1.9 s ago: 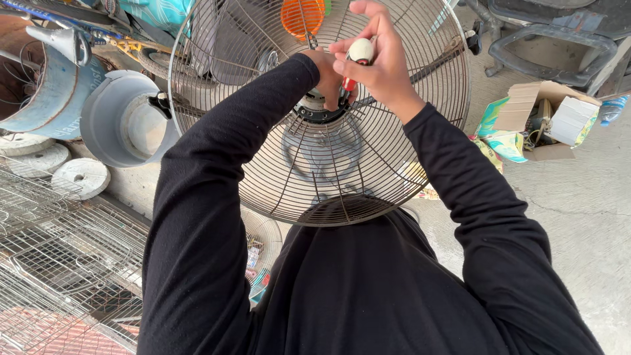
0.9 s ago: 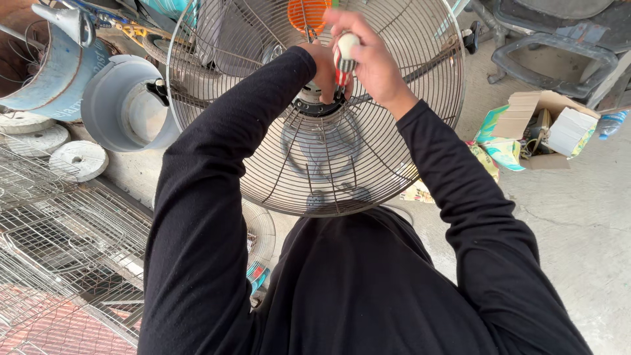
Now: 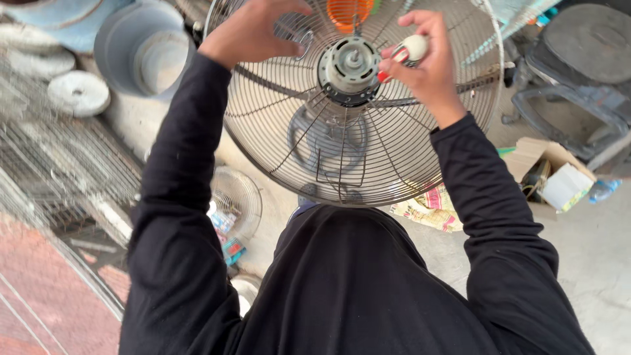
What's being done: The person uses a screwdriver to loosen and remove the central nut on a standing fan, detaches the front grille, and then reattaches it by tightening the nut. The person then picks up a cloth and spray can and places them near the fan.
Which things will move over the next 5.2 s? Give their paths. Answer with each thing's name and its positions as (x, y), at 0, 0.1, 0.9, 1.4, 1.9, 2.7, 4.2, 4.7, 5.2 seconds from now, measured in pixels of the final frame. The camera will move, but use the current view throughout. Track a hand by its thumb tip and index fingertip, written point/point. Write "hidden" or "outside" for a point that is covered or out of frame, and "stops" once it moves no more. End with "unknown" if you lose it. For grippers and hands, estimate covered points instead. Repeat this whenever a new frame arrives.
red and white screwdriver: (397, 59) (409, 54) (304, 258) (278, 307) (265, 330) (494, 241) outside outside outside
left hand: (302, 52)/(308, 12) (279, 60)/(275, 23) (243, 273)/(252, 251) (287, 327)/(277, 305) (279, 327)/(277, 323) (483, 262)/(484, 238) (472, 14)/(466, 29) outside outside
right hand: (384, 58)/(413, 32) (400, 49)/(430, 27) (343, 251)/(342, 232) (305, 302)/(294, 300) (282, 315)/(279, 316) (488, 240)/(474, 224) outside outside outside

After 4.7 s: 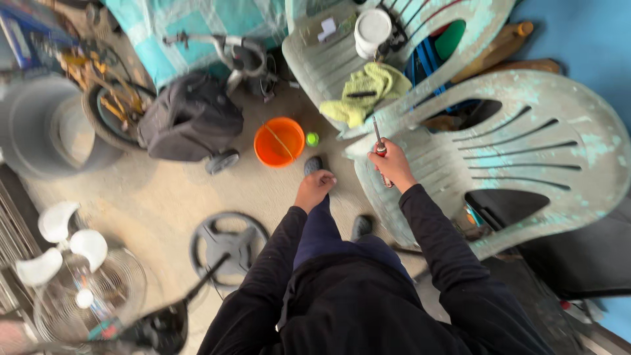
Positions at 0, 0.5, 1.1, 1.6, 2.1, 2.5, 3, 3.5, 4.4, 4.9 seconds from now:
red and white screwdriver: (381, 151) (370, 95) (365, 100) (358, 83) (354, 93) (351, 93) (344, 90) (340, 79) (353, 53) (353, 53)
paintbrush with greenish bristles: hidden (341, 25) (341, 25) (339, 39) (323, 27) (312, 42) (322, 68) (299, 66) (309, 81) (368, 105)
slim black tool: (362, 95) (362, 95) (357, 90) (352, 86) (347, 95) (345, 94) (342, 82) (316, 83) (314, 103) (358, 119)
black spray bottle: hidden (379, 50) (379, 50) (379, 50) (379, 50) (379, 50) (379, 50) (379, 50) (379, 50) (401, 56)
clear phone case with white paper: (323, 29) (323, 29) (323, 29) (319, 38) (316, 42) (336, 46) stops
left hand: (334, 180)/(331, 177) (321, 80)/(317, 82) (330, 40)/(330, 39) (328, 49)/(328, 50) (312, 49)/(312, 49) (314, 64)/(312, 68) (335, 90)/(332, 90) (316, 88)/(310, 90) (321, 105)/(317, 103) (350, 117)/(353, 108)
right hand: (369, 154)/(377, 154) (363, 93)/(361, 90) (358, 98)/(360, 94) (350, 78)/(352, 82) (346, 86)/(346, 90) (344, 85)/(344, 90) (345, 71)/(346, 73) (335, 74)/(340, 69) (381, 61)/(394, 57) (398, 60)/(409, 54)

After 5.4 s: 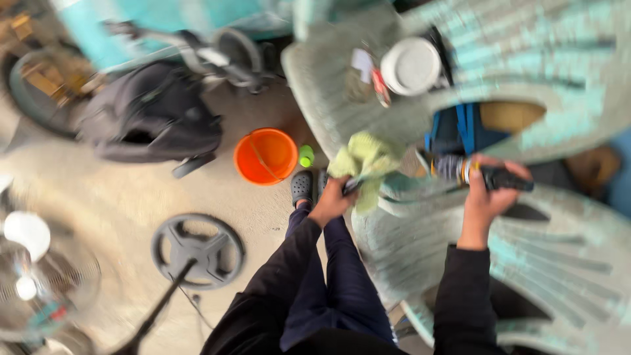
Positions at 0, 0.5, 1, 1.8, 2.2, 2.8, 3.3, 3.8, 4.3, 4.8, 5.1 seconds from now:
paintbrush with greenish bristles: (363, 179) (210, 274) outside outside outside outside outside outside outside (4, 237) (32, 225)
slim black tool: (350, 186) (218, 288) outside (18, 273) outside outside outside outside (11, 259) (26, 237) (50, 229)
light green cloth: (365, 166) outside outside (14, 312) outside outside outside outside (9, 265) (40, 239) (48, 231)
black spray bottle: (475, 173) (296, 265) outside outside outside outside outside outside outside outside outside
left hand: (356, 194)/(353, 187) (230, 294)/(219, 287) outside (30, 278)/(38, 275) outside outside outside outside (3, 258)/(15, 254) (24, 236)/(28, 232) (51, 230)/(57, 229)
right hand: (475, 170)/(503, 164) (306, 229)/(306, 188) outside outside outside outside outside outside outside (8, 242)/(9, 258) outside/(3, 234)

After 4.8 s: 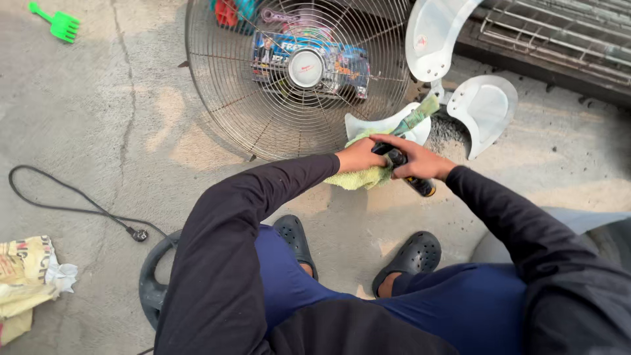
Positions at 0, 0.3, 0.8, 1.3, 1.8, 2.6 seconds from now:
paintbrush with greenish bristles: (407, 122) (392, 157) (365, 201) stops
slim black tool: (383, 147) (368, 165) (349, 200) (341, 197) stops
light green cloth: (365, 163) (367, 160) (358, 188) stops
black spray bottle: (412, 175) (449, 174) (482, 178) (471, 183) (468, 187) hidden
round wire front fan grille: (304, 63) (304, 63) (304, 63) (304, 63) (310, 62) (276, 85)
left hand: (385, 165)/(388, 151) (365, 179)/(362, 168) (344, 204)/(344, 195) (337, 155)/(334, 141) (186, 77)/(204, 83) (177, 140)/(190, 140)
right hand: (394, 179)/(369, 135) (426, 169)/(412, 152) (482, 173)/(483, 173) (469, 185)/(484, 172) (561, 188)/(565, 168) (389, 46)/(392, 49)

